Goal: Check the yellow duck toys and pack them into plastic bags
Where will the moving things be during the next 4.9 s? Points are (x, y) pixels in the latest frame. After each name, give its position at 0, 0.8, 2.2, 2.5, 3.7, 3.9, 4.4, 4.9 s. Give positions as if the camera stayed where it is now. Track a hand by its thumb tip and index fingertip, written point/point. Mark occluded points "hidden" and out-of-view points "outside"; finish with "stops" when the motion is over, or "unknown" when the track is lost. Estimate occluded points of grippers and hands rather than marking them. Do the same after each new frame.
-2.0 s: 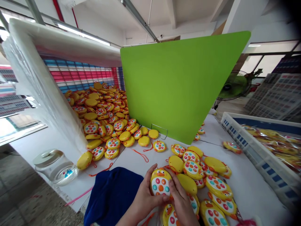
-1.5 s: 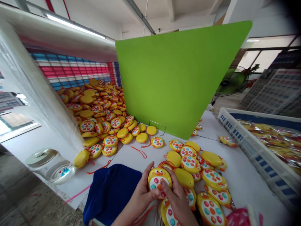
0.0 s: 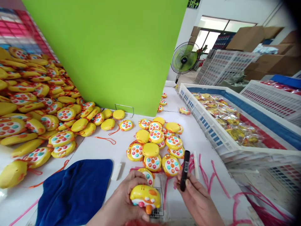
yellow duck toy: (145, 197) (157, 207) (133, 174) (133, 175) (132, 178) (132, 178) (151, 168) (151, 166)
black marker pen: (185, 171) (155, 169) (149, 178) (143, 182) (143, 181) (143, 181) (164, 169) (165, 169)
left hand: outside/(151, 189) (160, 218)/(167, 204) (138, 175)/(135, 164) (138, 179)/(136, 165) (136, 182)/(135, 166) (135, 182)/(137, 165) (127, 167)/(130, 157) (137, 174)/(131, 152)
right hand: (188, 181)/(181, 174) (147, 164)/(150, 176) (148, 167)/(147, 166) (144, 171)/(144, 171) unknown

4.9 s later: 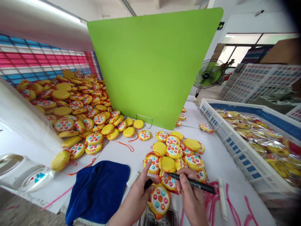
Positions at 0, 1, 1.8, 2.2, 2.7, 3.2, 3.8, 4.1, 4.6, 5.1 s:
black marker pen: (192, 182) (153, 178) (139, 191) (131, 200) stops
yellow duck toy: (129, 132) (129, 132) (129, 130) (143, 156) (147, 166) (144, 176) (144, 171) (144, 172) (143, 175) (173, 152)
left hand: (155, 185)/(150, 161) (144, 196)/(151, 173) (132, 134)/(132, 129) (139, 153)/(141, 149) (147, 176)/(139, 154) (145, 180)/(145, 159) (146, 180)/(146, 159) (148, 185)/(145, 158) (146, 176)/(146, 168) (115, 155)/(114, 145)
right hand: (183, 175)/(177, 176) (148, 179)/(150, 189) unknown

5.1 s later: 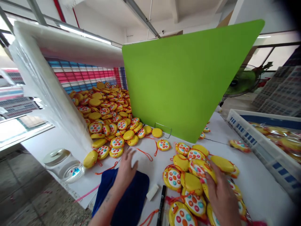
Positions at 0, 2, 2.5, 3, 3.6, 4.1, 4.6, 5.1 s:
yellow duck toy: hidden (176, 188) (181, 189) (206, 178) (203, 167) stops
yellow duck toy: hidden (143, 160) (143, 160) (144, 159) (178, 185) (177, 189) (177, 189) (223, 176)
left hand: (137, 161)/(136, 151) (179, 202)/(166, 167) (167, 179)/(167, 164) (146, 164)/(142, 152) (183, 200)/(171, 165) (178, 194)/(171, 169) (172, 188)/(169, 167) (110, 155)/(99, 150)

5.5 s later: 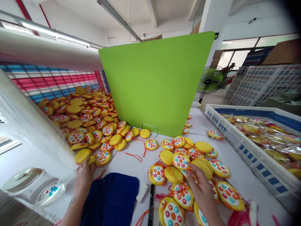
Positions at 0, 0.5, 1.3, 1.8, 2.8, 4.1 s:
yellow duck toy: (85, 158) (157, 186) (162, 187) (162, 189) hidden hidden
yellow duck toy: (103, 158) (103, 158) (103, 158) (103, 158) (110, 155) (163, 191)
left hand: (93, 161)/(89, 157) (152, 172)/(155, 169) (167, 201)/(153, 166) (153, 183)/(156, 172) (118, 156)/(112, 149) (158, 186)/(158, 173)
right hand: (188, 173)/(188, 164) (168, 181)/(164, 170) (172, 183)/(167, 172) (167, 188)/(163, 173) (187, 175)/(189, 162) (170, 185)/(170, 175)

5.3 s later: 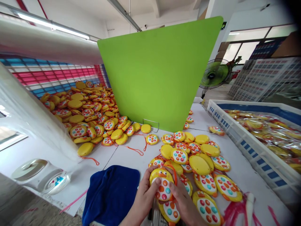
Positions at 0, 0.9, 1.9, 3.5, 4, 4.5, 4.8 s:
yellow duck toy: (152, 139) (152, 139) (152, 139) (163, 180) (160, 180) (165, 176) (179, 163)
yellow duck toy: (146, 128) (146, 128) (143, 127) (149, 144) stops
yellow duck toy: hidden hidden (121, 140) (109, 161) stops
left hand: (159, 179)/(157, 166) (158, 174)/(161, 167) (124, 131)/(127, 124) (160, 185)/(157, 165) (156, 173)/(157, 168) (164, 175)/(162, 162) (161, 154)/(160, 149)
right hand: (170, 181)/(168, 168) (170, 178)/(166, 166) (143, 132)/(138, 123) unknown

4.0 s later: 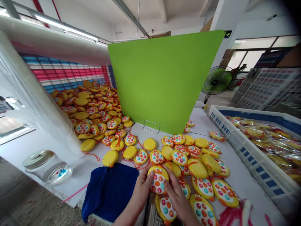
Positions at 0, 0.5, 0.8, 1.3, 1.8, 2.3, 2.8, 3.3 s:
yellow duck toy: (158, 179) (163, 176) (178, 165) (179, 156) stops
yellow duck toy: (150, 144) (150, 144) (150, 144) (151, 142) (156, 144) (160, 156) (161, 173) (160, 173)
left hand: (155, 171)/(156, 167) (162, 173)/(161, 162) (160, 154)/(160, 150) (152, 145)/(151, 138) (155, 151)/(160, 142) (159, 159)/(157, 148) (168, 185)/(157, 157) (158, 169)/(158, 160)
right hand: (164, 180)/(163, 167) (170, 174)/(168, 163) (181, 163)/(185, 154) (187, 162)/(189, 154) (176, 168)/(173, 162) (175, 164)/(173, 156) (173, 170)/(168, 162) (167, 172)/(165, 161)

